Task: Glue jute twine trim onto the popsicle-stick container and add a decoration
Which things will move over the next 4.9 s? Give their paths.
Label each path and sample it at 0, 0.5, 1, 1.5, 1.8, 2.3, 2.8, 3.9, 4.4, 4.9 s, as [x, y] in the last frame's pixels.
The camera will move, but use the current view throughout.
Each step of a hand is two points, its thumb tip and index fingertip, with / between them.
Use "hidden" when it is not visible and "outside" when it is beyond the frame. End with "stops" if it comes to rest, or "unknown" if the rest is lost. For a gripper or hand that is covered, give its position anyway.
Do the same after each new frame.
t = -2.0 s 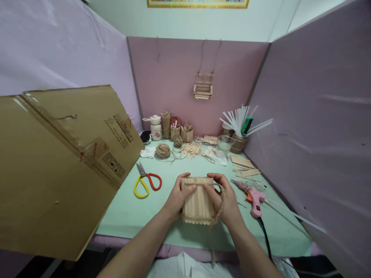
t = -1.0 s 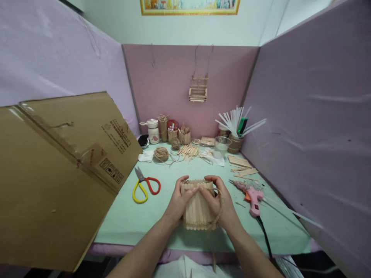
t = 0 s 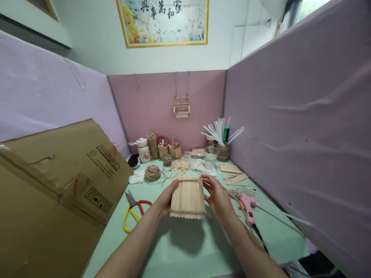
popsicle-stick container: [188, 198] [188, 206] [188, 206] [190, 208] [189, 207] [188, 206] [190, 206] [190, 212] [191, 212] [191, 209]
braided jute twine: [223, 190] [221, 195] [220, 198] [219, 196] [222, 196] [224, 192] [229, 193] [227, 195] [219, 193] [218, 193]
left hand: [180, 179]/[188, 182] [178, 183]/[186, 182] [179, 184]/[190, 187] [182, 186]/[187, 185] [180, 185]/[185, 183] [179, 185]/[185, 182] [179, 185]/[185, 181] [176, 190]/[187, 181] [177, 191]/[190, 186] [176, 184]/[189, 183]
right hand: [209, 177]/[204, 176] [205, 184]/[198, 183] [205, 185]/[196, 188] [203, 185]/[193, 187] [206, 186]/[203, 182] [209, 185]/[211, 191] [211, 185]/[213, 193] [206, 189]/[207, 196] [205, 187]/[192, 187] [206, 186]/[194, 185]

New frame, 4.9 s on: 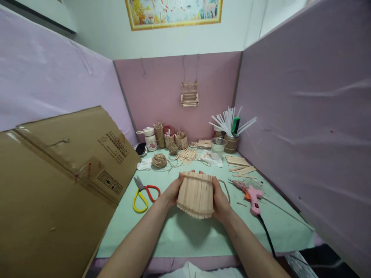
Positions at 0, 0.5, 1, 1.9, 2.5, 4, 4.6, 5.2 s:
popsicle-stick container: [196, 195] [200, 189] [199, 191] [196, 202] [197, 201] [185, 184] [186, 186] [187, 188]
braided jute twine: [223, 182] [231, 186] [231, 187] [227, 186] [222, 186] [172, 217] [177, 215] [184, 212]
pink hot glue gun: [253, 195] [253, 195] [253, 195] [253, 195] [253, 195] [248, 189] [251, 187] [220, 207]
left hand: [181, 171]/[194, 171] [201, 193]/[187, 166] [202, 192]/[186, 166] [186, 185]/[195, 176] [186, 183]/[193, 176] [165, 176]/[173, 169] unknown
right hand: [212, 175]/[199, 174] [218, 179]/[214, 168] [213, 180]/[211, 169] [209, 181]/[202, 173] [210, 178]/[204, 172] [245, 195]/[252, 201] [239, 195]/[234, 190] [212, 219]/[208, 212]

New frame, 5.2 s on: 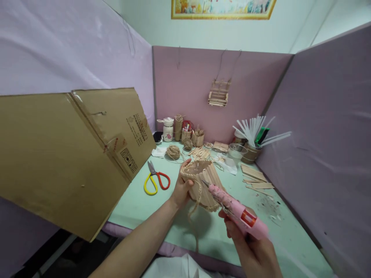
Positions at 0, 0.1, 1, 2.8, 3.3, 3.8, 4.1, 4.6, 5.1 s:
pink hot glue gun: [238, 212] [236, 212] [231, 217] hidden [240, 214] [241, 212] [241, 211] [242, 209] [243, 207]
right hand: [228, 221]/[222, 212] [227, 221]/[221, 209] [223, 224]/[218, 202] unknown

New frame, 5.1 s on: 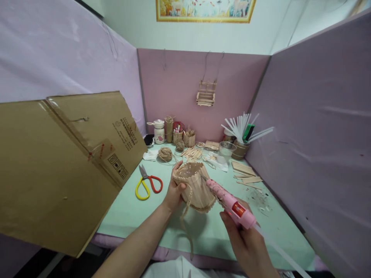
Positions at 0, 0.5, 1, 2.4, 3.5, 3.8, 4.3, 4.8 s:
popsicle-stick container: [195, 186] [195, 187] [196, 185] [193, 183] [198, 190] [198, 191] [198, 191] [200, 196]
braided jute twine: [185, 210] [185, 210] [184, 210] [218, 191] [232, 181] stops
pink hot glue gun: [231, 204] [233, 202] [247, 189] [248, 201] stops
left hand: [183, 185]/[181, 160] [183, 185]/[182, 161] [182, 183]/[181, 161] [189, 179]/[179, 163] [188, 182]/[186, 166] [188, 183]/[186, 167] [189, 184]/[187, 167] [184, 178]/[192, 170]
right hand: [223, 215]/[221, 197] [224, 212]/[222, 193] [240, 185]/[235, 189] [207, 178]/[206, 177] [215, 170]/[211, 173] [215, 171]/[213, 174] [214, 171]/[213, 175] [211, 171]/[202, 174]

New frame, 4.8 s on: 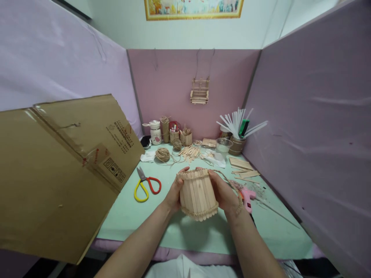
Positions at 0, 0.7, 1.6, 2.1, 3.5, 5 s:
popsicle-stick container: [198, 195] [199, 192] [201, 192] [199, 191] [193, 188] [194, 186]
braided jute twine: [227, 180] [226, 180] [227, 183] [226, 185] [219, 184] [218, 185]
left hand: [180, 178]/[189, 169] [185, 173]/[189, 173] [188, 180]/[187, 166] [192, 183]/[187, 165] [198, 186]/[182, 164] [201, 189]/[182, 163]
right hand: [207, 169]/[199, 172] [210, 170]/[196, 174] [215, 171]/[198, 171] [214, 172]/[201, 168] [203, 180]/[206, 166] [199, 180]/[204, 167]

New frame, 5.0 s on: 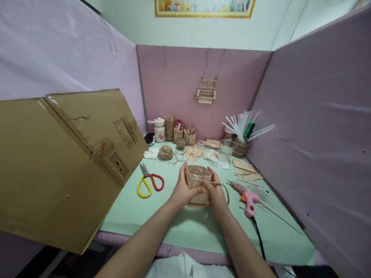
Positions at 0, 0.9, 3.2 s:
left hand: [205, 189]/[186, 162] [201, 183]/[186, 161] unknown
right hand: [204, 180]/[208, 167] [204, 179]/[207, 167] [242, 199]/[251, 212]

